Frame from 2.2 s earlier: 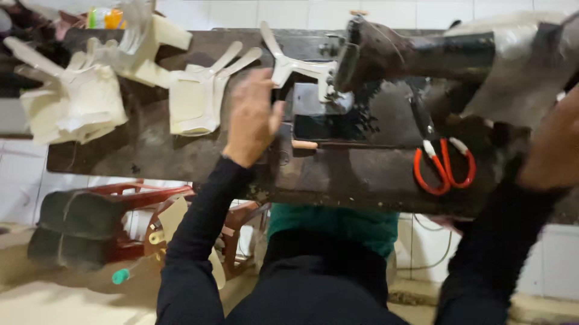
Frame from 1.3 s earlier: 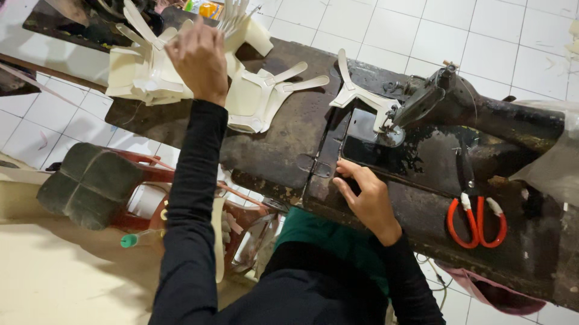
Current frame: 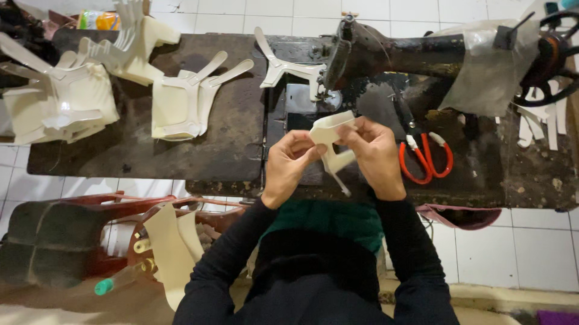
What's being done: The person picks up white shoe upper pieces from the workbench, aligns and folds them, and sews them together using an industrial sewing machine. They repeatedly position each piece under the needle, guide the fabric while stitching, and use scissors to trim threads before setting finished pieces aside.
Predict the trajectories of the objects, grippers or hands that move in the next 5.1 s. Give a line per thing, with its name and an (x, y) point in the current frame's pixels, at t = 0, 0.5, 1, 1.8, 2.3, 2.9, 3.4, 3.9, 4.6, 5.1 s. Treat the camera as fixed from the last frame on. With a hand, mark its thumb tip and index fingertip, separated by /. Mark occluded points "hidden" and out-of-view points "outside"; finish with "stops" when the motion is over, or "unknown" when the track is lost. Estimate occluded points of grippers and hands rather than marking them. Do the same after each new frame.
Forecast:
red-handled scissors: (416, 137) (416, 137) (416, 137) (416, 137) (414, 132) (383, 125) (377, 112) (412, 135) (433, 126) (433, 126)
white shoe upper piece with strap: (282, 68) (282, 68) (282, 68) (282, 68) (282, 68) (288, 44) (279, 34) (196, 89) (191, 89) (191, 89)
white shoe upper piece: (331, 137) (337, 142) (341, 130) (346, 114) (349, 110) (341, 108) (341, 108) (341, 108) (347, 93) (347, 89)
left hand: (319, 147)/(318, 137) (317, 133)/(318, 120) (316, 129)/(319, 121) (323, 113)/(324, 106) (324, 107)/(324, 100) (325, 53)/(325, 48) (322, 38)/(327, 28) (216, 120)/(224, 120) (330, 107)/(335, 93) (332, 99)/(338, 88)
right hand: (339, 129)/(336, 127) (321, 118)/(335, 109) (338, 103)/(339, 94) (358, 79)/(355, 72) (408, 132)/(420, 112) (377, 134)/(400, 128) (364, 122)/(383, 114) (399, 139)/(419, 126) (356, 111)/(363, 87) (346, 96)/(348, 87)

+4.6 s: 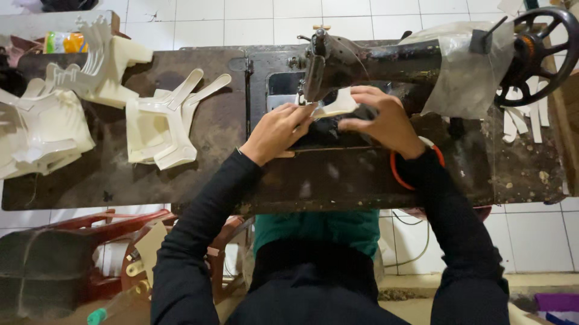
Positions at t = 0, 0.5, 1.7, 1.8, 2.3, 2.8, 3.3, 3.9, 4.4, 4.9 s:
white shoe upper piece: (327, 108) (327, 104) (328, 118) (329, 117) (329, 113) (322, 120) (321, 125) (320, 126) (322, 119) (324, 115)
left hand: (311, 123)/(315, 109) (313, 115)/(317, 103) (327, 134)/(331, 114) (328, 133)/(331, 114) (326, 128)/(330, 110) (311, 126)/(318, 114) (304, 126)/(310, 115) (313, 138)/(320, 125) (310, 132)/(314, 124) (304, 124)/(315, 113)
right hand: (338, 127)/(343, 102) (327, 111)/(328, 102) (343, 87)/(344, 83) (343, 90)/(343, 86) (344, 90)/(343, 91) (345, 89)/(346, 94) (330, 147)/(335, 132) (336, 143)/(335, 132) (341, 136)/(335, 122) (340, 130)/(335, 119)

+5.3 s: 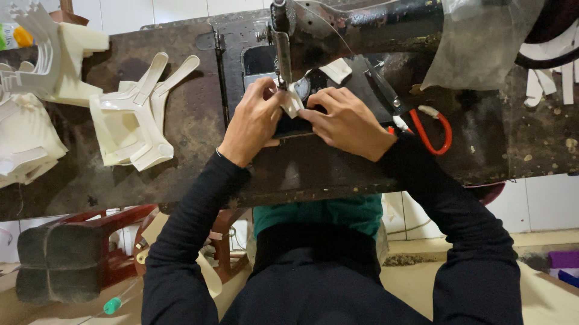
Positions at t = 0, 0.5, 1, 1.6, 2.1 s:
white shoe upper piece: (293, 101) (289, 93) (278, 83) (267, 102) (267, 96)
left hand: (280, 109)/(282, 97) (282, 102)/(274, 77) (277, 93)/(276, 74) (290, 116)/(280, 110) (288, 105)/(274, 86)
right hand: (314, 127)/(301, 113) (317, 65)/(316, 63) (316, 69)/(312, 76) (315, 71)/(312, 70) (314, 72)/(313, 68)

